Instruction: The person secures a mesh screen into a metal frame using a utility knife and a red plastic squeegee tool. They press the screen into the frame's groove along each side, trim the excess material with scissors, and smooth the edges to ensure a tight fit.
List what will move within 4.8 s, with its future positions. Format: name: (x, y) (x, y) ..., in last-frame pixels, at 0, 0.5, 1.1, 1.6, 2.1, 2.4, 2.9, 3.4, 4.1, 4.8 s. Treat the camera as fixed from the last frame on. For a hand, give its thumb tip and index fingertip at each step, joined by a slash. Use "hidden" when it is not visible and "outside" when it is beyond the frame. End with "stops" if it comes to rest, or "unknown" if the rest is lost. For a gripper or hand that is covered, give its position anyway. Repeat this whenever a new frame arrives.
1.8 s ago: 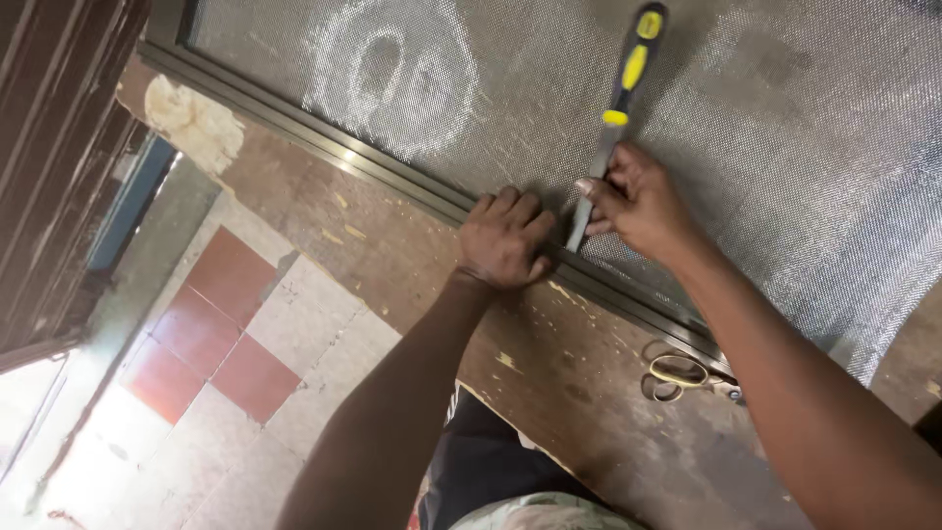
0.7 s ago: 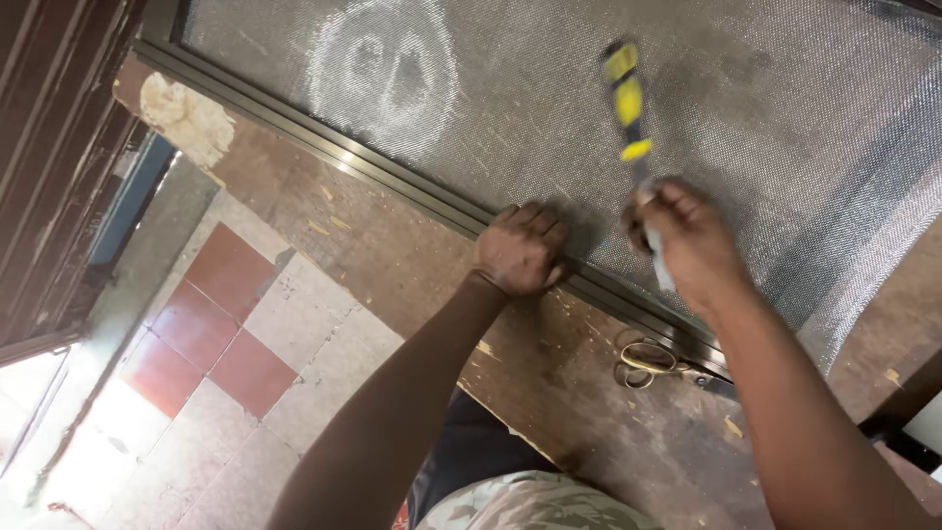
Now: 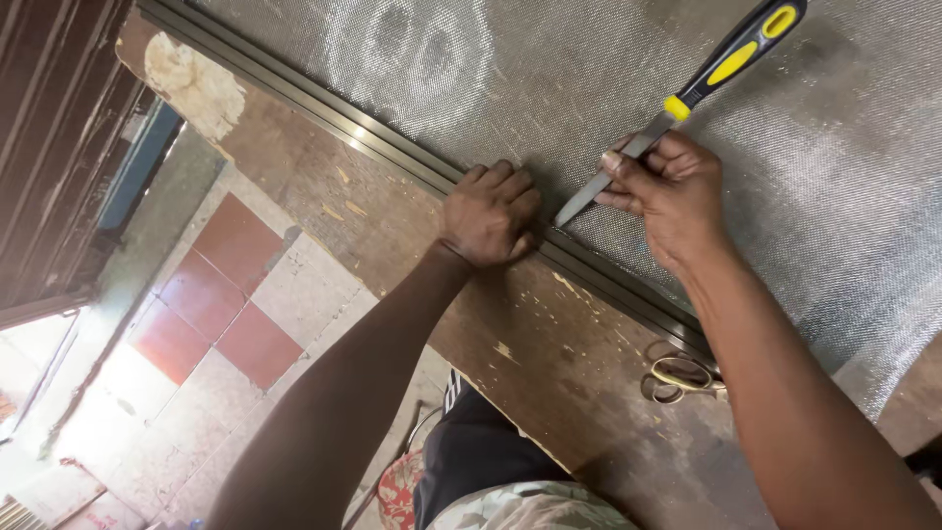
metal file with black and yellow handle: (673, 113) (635, 104) (704, 103) (706, 128) (677, 137) (877, 135) (673, 246) (854, 133) (712, 171) (727, 170)
left hand: (528, 229)/(527, 198) (534, 235)/(532, 199) (530, 234)/(530, 198) (588, 263)/(590, 241) (591, 266)/(598, 241) (612, 289)/(619, 253) (612, 280)/(604, 259) (611, 281)/(616, 259) (611, 280)/(610, 262) (605, 273)/(606, 254)
right hand: (611, 160)/(612, 151) (593, 165)/(597, 164) (644, 166)/(649, 161) (652, 179)/(657, 176) (637, 196)/(642, 190) (769, 197)/(772, 188) (677, 292)/(699, 279) (773, 217)/(767, 200) (658, 230)/(664, 223) (682, 231)/(682, 227)

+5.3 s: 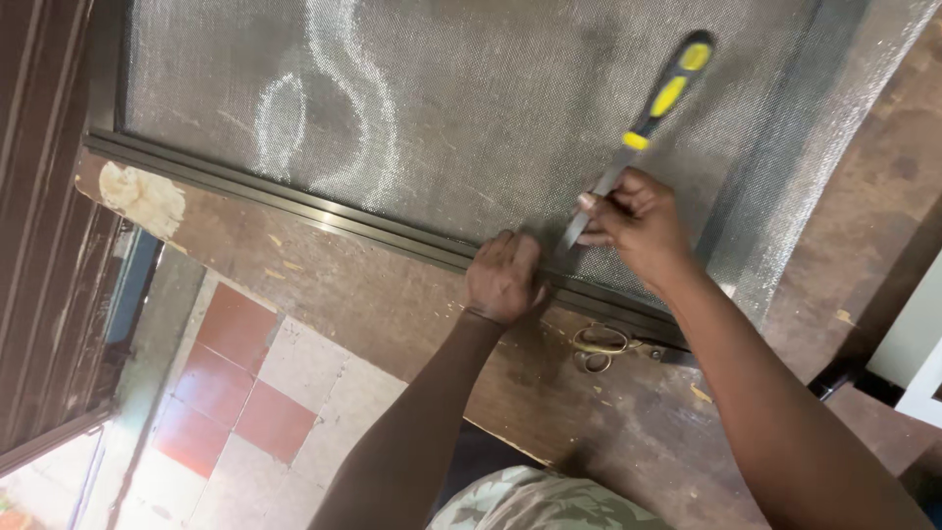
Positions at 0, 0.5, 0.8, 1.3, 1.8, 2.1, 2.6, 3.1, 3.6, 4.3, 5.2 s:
metal file with black and yellow handle: (633, 144) (564, 164) (694, 190) (605, 235) (692, 168) (661, 168) (581, 172) (631, 151) (624, 248) (672, 202) (806, 348)
left hand: (542, 275)/(534, 254) (546, 281)/(536, 251) (574, 297)/(567, 274) (579, 297)/(579, 273) (569, 302)/(564, 269) (562, 311)/(558, 269) (562, 310)/(561, 273) (560, 306)/(557, 273) (580, 314)/(591, 273) (579, 307)/(584, 278) (579, 372)/(611, 343)
right hand: (588, 200)/(586, 196) (546, 224)/(548, 215) (673, 247)/(673, 239) (618, 284)/(643, 258) (644, 224)/(643, 213) (621, 221)/(621, 215) (580, 232)/(578, 223) (619, 221)/(620, 210) (638, 299)/(662, 266) (668, 249)/(677, 259) (727, 405)/(738, 403)

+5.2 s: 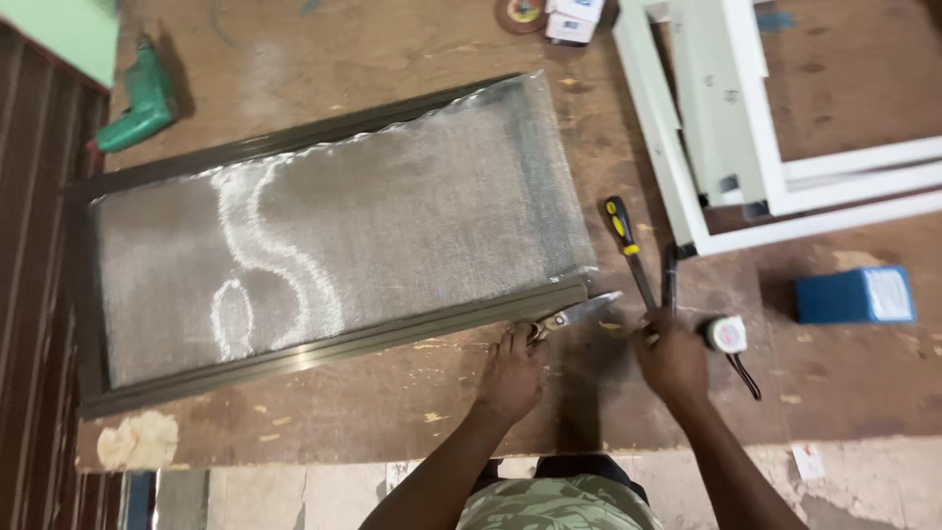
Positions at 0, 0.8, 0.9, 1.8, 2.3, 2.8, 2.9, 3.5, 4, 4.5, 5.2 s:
gold-handled scissors: (556, 319) (573, 358) (579, 359) (599, 365) (618, 379) (601, 386) (593, 378) (581, 331) (584, 332) (580, 329) (578, 303)
left hand: (537, 376)/(542, 340) (563, 373)/(560, 373) (566, 379)/(565, 380) (591, 391)/(591, 389) (589, 398)/(587, 390) (546, 295)/(544, 278) (555, 290)/(550, 274) (556, 290)/(553, 284) stops
right hand: (642, 330)/(649, 324) (571, 393)/(564, 391) (579, 393)/(568, 392) (626, 368)/(601, 355) (619, 394)/(607, 392) (602, 417)/(610, 436) (593, 410)/(603, 430) (582, 369)/(596, 388) (585, 372)/(598, 389) (581, 367)/(599, 386) (577, 340)/(595, 359)

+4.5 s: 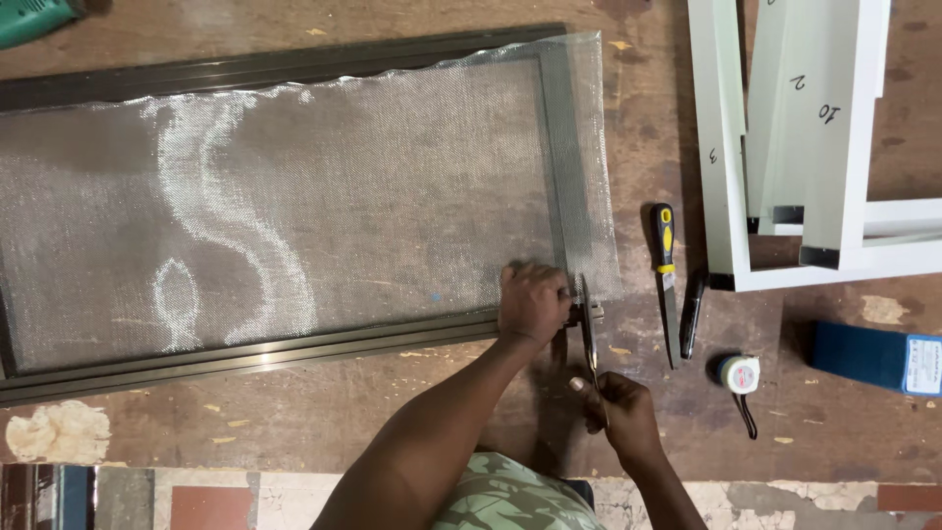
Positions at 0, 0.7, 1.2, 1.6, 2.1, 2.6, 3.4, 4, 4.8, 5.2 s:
gold-handled scissors: (590, 353) (594, 326) (592, 291) (596, 276) (613, 331) (595, 265) (588, 234) (582, 223) (583, 180) (580, 140)
right hand: (578, 380)/(593, 402) (579, 353)/(593, 373) (578, 317)/(592, 338) (586, 298)/(597, 327) (604, 351)/(619, 384) (585, 286)/(599, 318) (577, 248)/(596, 285) (564, 242)/(584, 272) (567, 194)/(584, 231) (563, 161)/(582, 193)

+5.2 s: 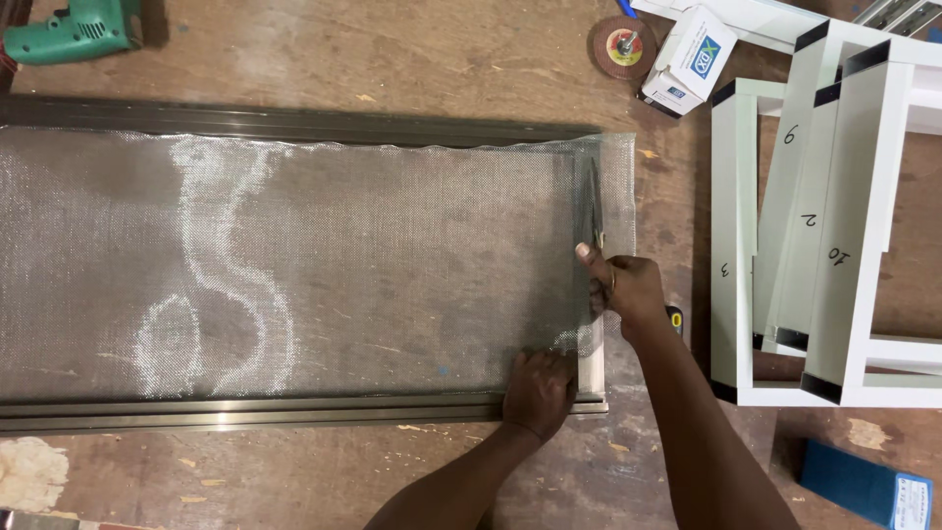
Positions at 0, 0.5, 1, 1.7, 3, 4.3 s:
gold-handled scissors: (599, 236) (599, 228) (598, 195) (679, 303) (724, 434) hidden
offcut strip of mesh: (621, 236) (621, 236) (621, 236) (633, 280) (623, 265) (623, 265)
left hand: (570, 384)/(567, 372) (573, 383)/(571, 381) (573, 377)/(568, 380) (573, 386)/(570, 368) (424, 383)/(406, 340) (366, 362)/(356, 343)
right hand: (581, 254)/(594, 283) (584, 243)/(593, 271) (580, 206)/(594, 237) (652, 313)/(672, 346) (706, 463)/(727, 457) outside

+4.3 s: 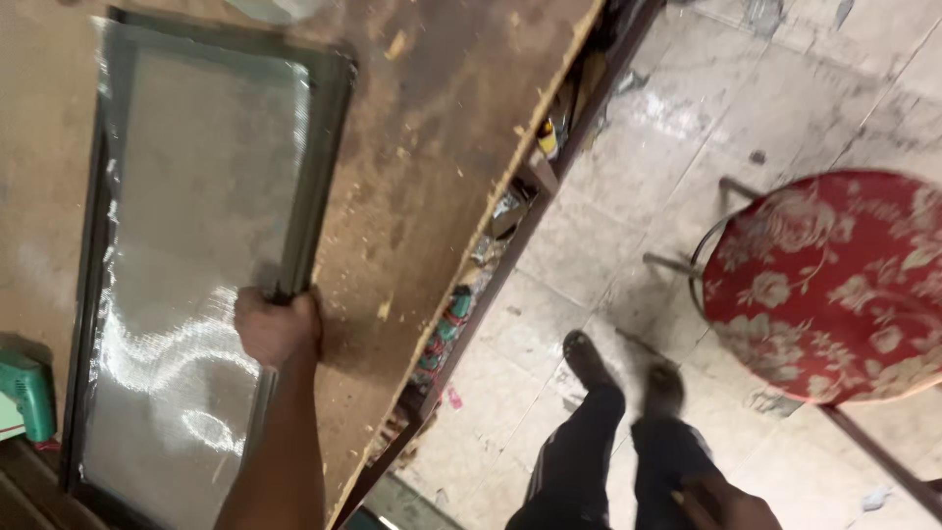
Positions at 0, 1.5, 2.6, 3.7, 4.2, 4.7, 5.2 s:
red-handled putty knife: hidden hidden (251, 96) (310, 107) (287, 86) (290, 82) outside
left hand: (299, 288)/(267, 290) (309, 282)/(282, 287) (377, 187)/(333, 191) (382, 203)/(354, 213) (373, 192)/(344, 187) (395, 148)/(365, 149) (385, 160)/(368, 157)
right hand: (673, 491)/(686, 476) (385, 222)/(391, 209) (248, 101)/(254, 99) (315, 116)/(315, 113) (283, 93)/(283, 90) (287, 89)/(288, 90) outside

